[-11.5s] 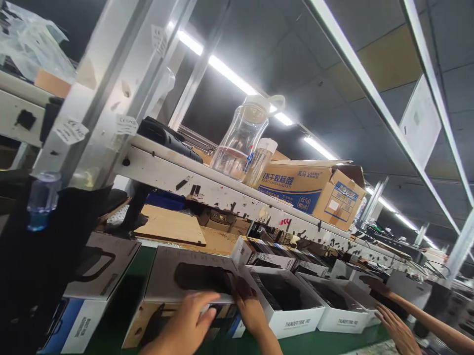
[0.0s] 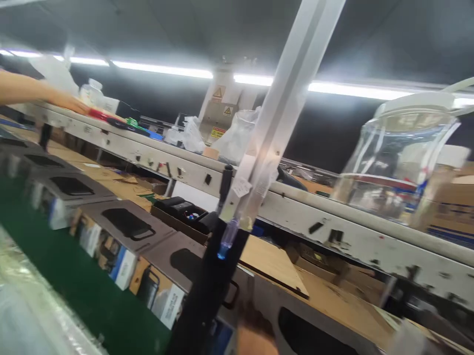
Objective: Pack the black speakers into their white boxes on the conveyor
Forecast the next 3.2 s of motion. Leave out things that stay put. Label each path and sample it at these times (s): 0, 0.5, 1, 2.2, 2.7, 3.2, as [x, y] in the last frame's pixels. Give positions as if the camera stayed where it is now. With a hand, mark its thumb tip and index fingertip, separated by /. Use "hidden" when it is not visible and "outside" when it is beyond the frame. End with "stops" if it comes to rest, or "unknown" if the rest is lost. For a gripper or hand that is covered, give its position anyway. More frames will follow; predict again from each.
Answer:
closed printed speaker box: [311, 330] outside outside outside stops
left hand: [267, 340]/[266, 317] outside/[270, 329] outside outside outside outside

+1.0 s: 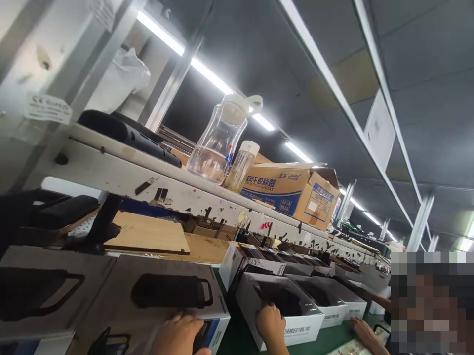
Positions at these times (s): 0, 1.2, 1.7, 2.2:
closed printed speaker box: [159, 306] [129, 316] stops
white box tray with black speaker: [281, 309] [261, 317] stops
flat accessory packet: hidden outside [220, 325] [244, 294]
left hand: [202, 353]/[206, 325] outside [223, 343]/[222, 352] outside
right hand: [265, 312]/[262, 308] [250, 348]/[243, 325] [219, 344]/[221, 329] [245, 305]/[239, 292]

